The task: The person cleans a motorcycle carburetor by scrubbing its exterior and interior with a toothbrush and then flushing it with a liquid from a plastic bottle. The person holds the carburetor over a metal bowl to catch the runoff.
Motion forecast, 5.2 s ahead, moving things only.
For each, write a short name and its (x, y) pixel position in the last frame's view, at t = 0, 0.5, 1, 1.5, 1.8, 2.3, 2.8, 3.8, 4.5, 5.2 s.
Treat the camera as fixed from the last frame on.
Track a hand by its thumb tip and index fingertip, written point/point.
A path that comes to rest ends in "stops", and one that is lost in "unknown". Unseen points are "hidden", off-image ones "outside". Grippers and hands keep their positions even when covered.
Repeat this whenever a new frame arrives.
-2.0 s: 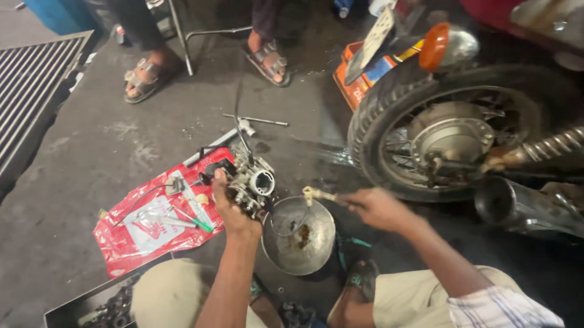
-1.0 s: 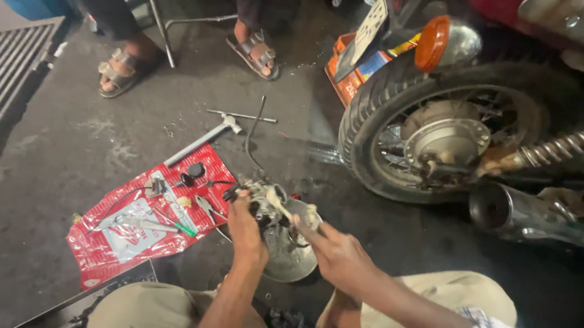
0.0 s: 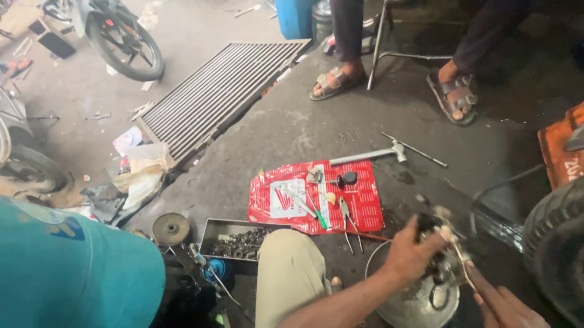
metal carburetor with black hose: (438, 248) (422, 220) (428, 224) (453, 266) (460, 273) (455, 280) (460, 304) (459, 304) (454, 309) (480, 304)
cream and red toothbrush: (464, 262) (460, 251) (460, 264) (506, 286) (505, 301) (504, 309) (534, 315) (526, 316) (530, 321) outside
left hand: (447, 231)/(439, 224) (433, 207)/(423, 207) (438, 238)/(427, 210) (447, 271)/(453, 244) (454, 281)/(460, 254) (454, 284)/(456, 261) (459, 295)/(470, 293) (462, 299)/(471, 291) (455, 307)/(468, 297) (483, 303)/(495, 269)
right hand: (476, 296)/(469, 258) (468, 283)/(452, 247) outside/(481, 284) (560, 320)/(525, 293) (536, 319)/(531, 300) (528, 323)/(533, 315) (573, 319)/(576, 307) (554, 323)/(561, 309) (547, 327)/(555, 317) outside/(580, 316)

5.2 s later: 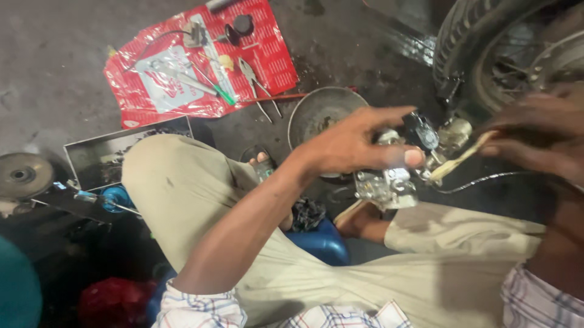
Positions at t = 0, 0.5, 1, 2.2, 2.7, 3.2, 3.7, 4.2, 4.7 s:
metal carburetor with black hose: (408, 157) (404, 167) (403, 163) (406, 147) (407, 107) (419, 116) (410, 120) (414, 149) (408, 137)
cream and red toothbrush: (470, 152) (471, 145) (465, 135) (451, 150) (429, 133) (428, 144) (464, 137) (449, 167) (429, 157)
left hand: (416, 161)/(419, 111) (408, 168)/(419, 144) (399, 170)/(412, 140) (414, 189)/(411, 129) (424, 142)/(400, 77) (430, 167)/(414, 85) (413, 185)/(404, 81) (410, 206)/(420, 108) (412, 198)/(417, 109)
right hand: (487, 148)/(486, 129) (483, 148)/(485, 128) (486, 145)/(499, 130) (482, 150)/(500, 135) (447, 142)/(456, 137) (453, 148)/(462, 140) (474, 145)/(478, 133) (481, 163)/(477, 149) (466, 149)/(461, 139)

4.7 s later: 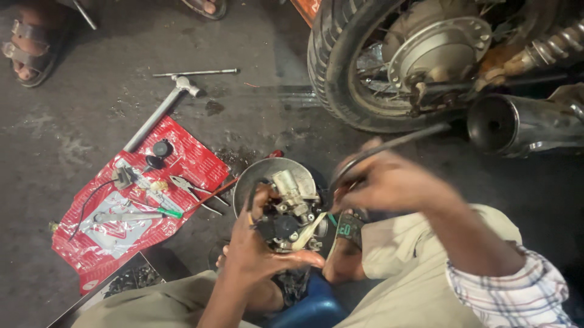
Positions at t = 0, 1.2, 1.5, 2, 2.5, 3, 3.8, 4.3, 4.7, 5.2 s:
metal carburetor with black hose: (290, 217) (283, 216) (280, 217) (268, 212) (276, 214) (260, 198) (246, 197) (228, 192) (229, 196) (154, 200)
cream and red toothbrush: (316, 223) (324, 200) (316, 209) (310, 211) (313, 205) (304, 200) (300, 192) (279, 241) (293, 249) (266, 209)
left hand: (320, 266)/(285, 192) (312, 253)/(271, 194) (309, 255)/(268, 199) (300, 249)/(261, 194) (275, 245)/(264, 195) (266, 196)/(262, 182) (255, 194)/(246, 181) (255, 199)/(220, 195) (261, 205)/(218, 185) (149, 198)/(134, 188)
right hand: (338, 205)/(334, 195) (332, 199)/(337, 187) (331, 206)/(336, 192) (327, 205)/(333, 194) (332, 201)/(338, 189) (321, 197)/(331, 183) (318, 195)/(332, 185) (269, 223)/(268, 245) (272, 220)/(277, 236) (268, 210)/(251, 202)

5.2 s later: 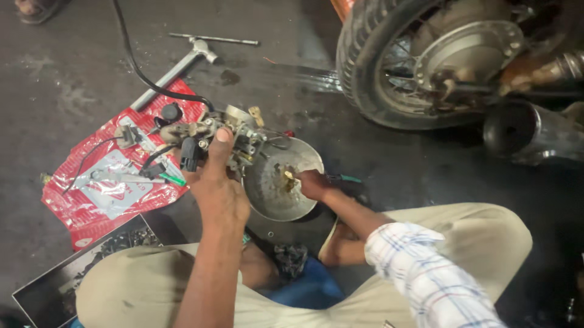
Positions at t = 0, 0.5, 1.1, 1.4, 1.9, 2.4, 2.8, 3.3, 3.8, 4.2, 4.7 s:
metal carburetor with black hose: (222, 139) (209, 125) (229, 148) (236, 150) (227, 154) (232, 164) (230, 163) (240, 163) (243, 165) (258, 165) (247, 155)
cream and red toothbrush: (292, 178) (280, 178) (324, 178) (267, 179) (252, 193) (253, 197) (264, 215) (288, 196) (277, 200) (288, 189) (306, 196)
left hand: (224, 134)/(199, 126) (151, 127)/(179, 110) (198, 142)/(205, 131) (222, 145)/(220, 136) (212, 153)/(191, 147) (189, 155)/(212, 146) (209, 153)/(204, 147) (226, 160)/(216, 148) (217, 157)/(225, 149) (237, 158)/(234, 146) (229, 148)/(218, 135)
right hand: (294, 178)/(278, 169) (277, 185)/(264, 168) (342, 211)/(330, 180) (291, 219)/(276, 188) (269, 232)/(257, 194) (285, 232)/(263, 207) (268, 235)/(256, 202) (282, 232)/(277, 200) (292, 230)/(284, 200) (299, 232)/(291, 200) (319, 225)/(313, 200)

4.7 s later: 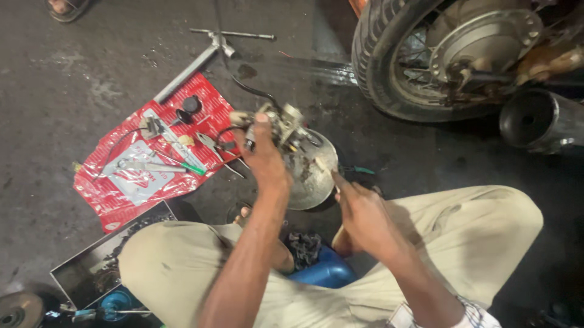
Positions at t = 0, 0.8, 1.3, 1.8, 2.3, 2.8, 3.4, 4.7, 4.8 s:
metal carburetor with black hose: (274, 129) (298, 157) (310, 171) (328, 160) (333, 159) (335, 155) (339, 147) (372, 175) (373, 174)
cream and red toothbrush: (327, 173) (329, 156) stops
clear plastic bottle with label: hidden (503, 243) (562, 215) outside outside outside outside outside (578, 122)
right hand: (340, 198)/(335, 175) (500, 231)/(518, 213) (467, 236)/(483, 219) outside (540, 171)/(562, 111) (497, 171)/(521, 134) (555, 166)/outside (573, 144)/outside (547, 148)/outside

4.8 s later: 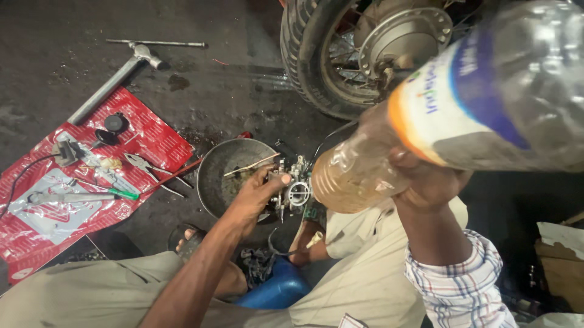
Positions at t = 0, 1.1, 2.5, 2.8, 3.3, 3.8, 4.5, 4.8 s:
metal carburetor with black hose: (290, 187) (285, 186) (288, 186) (285, 188) (292, 190) (288, 192) (278, 193) (283, 192)
clear plastic bottle with label: (443, 123) (412, 136) (400, 126) (393, 135) (389, 137) (388, 123) (368, 180) (382, 142)
left hand: (288, 178)/(286, 162) (269, 170)/(287, 178) (281, 178)/(283, 173) (283, 180)/(285, 172) (283, 185)/(283, 170) (282, 191)/(280, 169) (280, 193)/(283, 170) (281, 199)/(282, 168)
right hand: (419, 153)/(450, 103) (383, 161)/(412, 107) (356, 162)/(368, 109) (351, 167)/(359, 115) (353, 166)/(362, 112) (351, 164)/(360, 112) (358, 168)/(370, 116) (367, 160)/(381, 108)

